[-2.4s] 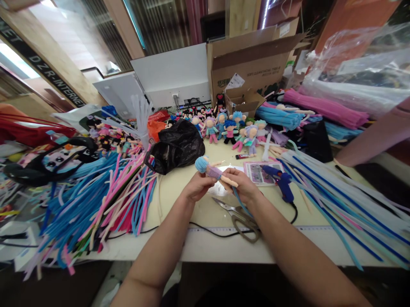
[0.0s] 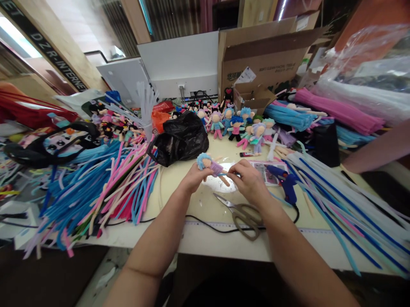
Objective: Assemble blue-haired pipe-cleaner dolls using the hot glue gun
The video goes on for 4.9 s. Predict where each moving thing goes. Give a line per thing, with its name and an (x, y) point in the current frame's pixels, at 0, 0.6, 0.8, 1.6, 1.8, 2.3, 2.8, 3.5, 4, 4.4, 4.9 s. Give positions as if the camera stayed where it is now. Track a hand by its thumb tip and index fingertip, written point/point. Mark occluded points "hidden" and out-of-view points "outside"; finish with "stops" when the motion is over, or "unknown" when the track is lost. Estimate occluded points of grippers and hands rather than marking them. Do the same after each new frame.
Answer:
light blue pipe cleaner: (277, 198) (275, 198) (233, 177) (269, 183) (270, 183) (268, 181) (223, 178) (241, 195) (243, 197) (240, 194) (238, 195)
left hand: (214, 172)/(214, 166) (215, 175)/(216, 168) (214, 175)/(214, 167) (216, 179)/(216, 171) (215, 179)/(216, 172) (215, 180)/(216, 171) (215, 177)/(214, 172) (216, 176)/(218, 167) (219, 178)/(219, 172) (219, 178)/(218, 170) (220, 173)/(224, 166)
right hand: (229, 173)/(229, 176) (235, 168)/(231, 166) (226, 176)/(228, 174) (230, 177)/(230, 179) (230, 177)/(231, 179) (229, 176)/(231, 178) (225, 176)/(228, 177) (227, 174)/(229, 174) stops

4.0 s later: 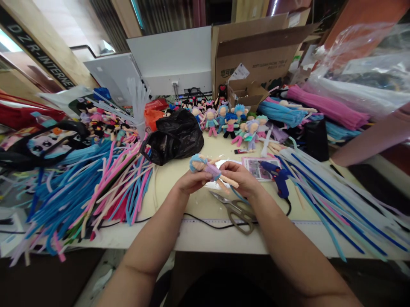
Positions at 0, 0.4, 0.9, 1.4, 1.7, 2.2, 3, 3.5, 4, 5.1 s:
blue-haired doll with lilac top: (211, 171) (212, 169) (212, 165) (212, 164) (212, 163) (211, 162) (211, 165) (212, 162) (212, 163) (210, 157)
light blue pipe cleaner: (237, 194) (234, 191) (232, 191) (219, 168) (219, 167) (217, 165) (217, 169) (217, 167) (218, 167) hidden
left hand: (213, 176)/(213, 170) (213, 175)/(213, 167) (214, 171)/(218, 163) (215, 169)/(216, 163) (215, 168)/(211, 163) (213, 165)/(210, 155) (213, 168)/(211, 168) (212, 163)/(215, 161) (215, 165)/(211, 167) (210, 160)/(214, 161)
right hand: (220, 172)/(222, 172) (221, 170)/(222, 170) (220, 166)/(223, 170) (221, 167)/(225, 170) (220, 168)/(223, 168) (219, 168)/(218, 167) (219, 169)/(222, 170) (219, 166)/(222, 167) (218, 169)/(220, 168) (222, 166)/(215, 156)

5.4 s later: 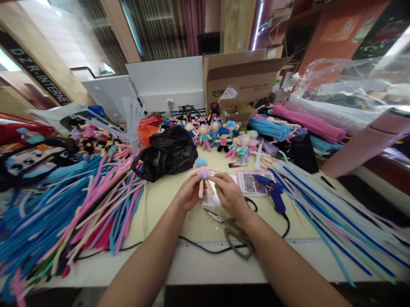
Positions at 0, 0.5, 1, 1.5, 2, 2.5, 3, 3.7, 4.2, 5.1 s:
blue-haired doll with lilac top: (202, 173) (204, 173) (205, 175) (188, 166) (187, 167) (191, 169) (194, 172) stops
light blue pipe cleaner: hidden (214, 182) (215, 182) (230, 171) (231, 167) (249, 172) (254, 190) stops
blue hot glue gun: (273, 188) (273, 188) (273, 188) (273, 188) (270, 187) (242, 172) (231, 178) stops
left hand: (203, 174)/(206, 174) (204, 175)/(207, 174) (207, 184)/(210, 174) (192, 174)/(191, 168) (192, 174)/(189, 171) (195, 178)/(194, 173) (198, 181)/(197, 170) (199, 183)/(198, 172) stops
right hand: (217, 185)/(206, 177) (216, 183)/(215, 185) (218, 181)/(217, 183) (265, 219)/(266, 223) (262, 189)/(265, 187) (238, 175)/(237, 178) (230, 183)/(231, 187) (229, 186)/(228, 186) (228, 186)/(227, 188) (231, 187)/(233, 191)

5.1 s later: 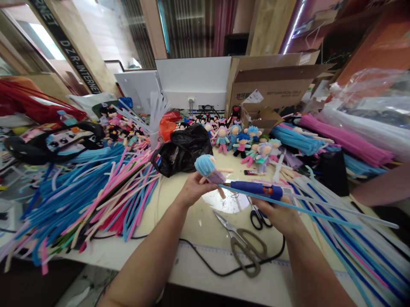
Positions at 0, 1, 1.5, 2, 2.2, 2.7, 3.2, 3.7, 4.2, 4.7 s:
blue-haired doll with lilac top: (215, 177) (213, 175) (212, 171) (214, 172) (219, 176) (219, 176) (222, 181) stops
light blue pipe cleaner: (282, 204) (282, 206) (269, 189) (261, 188) (265, 193) (286, 206) (243, 188) stops
blue hot glue gun: (258, 189) (258, 189) (286, 188) (293, 205) stops
left hand: (218, 188)/(218, 173) (218, 186)/(218, 174) (216, 181)/(213, 168) (218, 182)/(216, 169) (223, 187)/(220, 173) (221, 186)/(220, 173) (225, 192)/(225, 176) stops
right hand: (251, 196)/(252, 200) (249, 195)/(253, 201) (277, 192)/(274, 189) (294, 228)/(304, 238) (267, 228)/(264, 233) (229, 188)/(231, 194) (231, 189)/(237, 192) stops

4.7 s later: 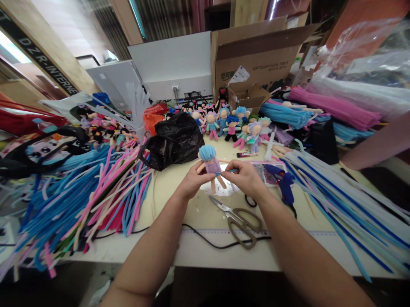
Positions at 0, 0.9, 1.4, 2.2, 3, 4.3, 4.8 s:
blue-haired doll with lilac top: (212, 165) (197, 158) (196, 157) (199, 158) (200, 159) (192, 156) (197, 159)
light blue pipe cleaner: (233, 171) (236, 163) (238, 161) (243, 163) (250, 165) (213, 190) (213, 190)
large olive-handled scissors: (236, 219) (234, 217) (237, 206) (227, 197) (227, 196) (228, 199) (236, 213)
left hand: (216, 176)/(216, 164) (202, 165)/(199, 159) (202, 165)/(198, 154) (206, 166)/(202, 155) (207, 167)/(204, 155) (198, 162)/(194, 157) (202, 168)/(198, 155)
right hand: (222, 173)/(227, 175) (247, 227)/(237, 214) (231, 214)/(229, 198) (222, 204)/(226, 186) (222, 198)/(227, 187) (221, 198)/(224, 193) (214, 171)/(214, 168)

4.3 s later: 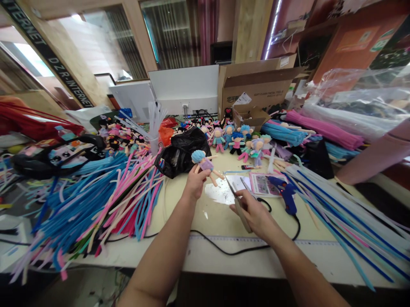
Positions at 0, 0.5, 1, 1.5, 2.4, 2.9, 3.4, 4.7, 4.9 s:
blue-haired doll with lilac top: (206, 165) (212, 167) (218, 170) (219, 172) (222, 169) (222, 169) (222, 170) (216, 166) (218, 167)
light blue pipe cleaner: (247, 189) (247, 189) (247, 189) (247, 189) (247, 189) (247, 189) (247, 189) (227, 190) (227, 191)
large olive-handled scissors: (238, 205) (245, 219) stops
left hand: (212, 170)/(207, 166) (217, 175)/(212, 164) (223, 180)/(219, 167) (224, 181)/(221, 170) (221, 177)/(219, 172) (221, 177)/(223, 179) (221, 179)/(222, 181) (222, 174)/(219, 168) (222, 175)/(221, 170)
right hand: (232, 204)/(234, 200) (228, 178)/(227, 176) (224, 178)/(224, 178) (224, 179)/(224, 180) (224, 176)/(224, 171) (224, 177)/(224, 172) (224, 178)/(223, 174) (229, 172)/(230, 174) (227, 175)/(226, 177)

